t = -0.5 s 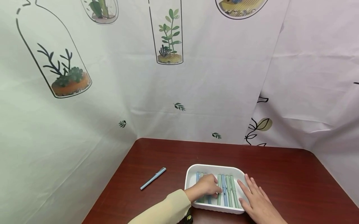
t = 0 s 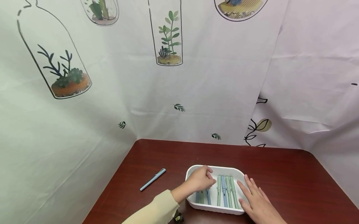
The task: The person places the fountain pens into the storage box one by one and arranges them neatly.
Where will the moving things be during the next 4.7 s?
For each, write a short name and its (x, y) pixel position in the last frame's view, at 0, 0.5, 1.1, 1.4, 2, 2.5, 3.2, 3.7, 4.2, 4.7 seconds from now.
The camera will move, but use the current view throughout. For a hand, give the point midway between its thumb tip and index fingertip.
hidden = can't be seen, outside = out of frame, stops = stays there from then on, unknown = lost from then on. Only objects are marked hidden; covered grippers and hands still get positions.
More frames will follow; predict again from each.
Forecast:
light blue fountain pen: (153, 180) (153, 180) (153, 180) (153, 180) (153, 180) (154, 179) (154, 179) (159, 176) (170, 174) (186, 175)
left hand: (213, 180) (193, 165) (176, 164) (170, 166) (161, 168) (155, 174) (153, 179) (159, 176) (170, 173) (186, 173)

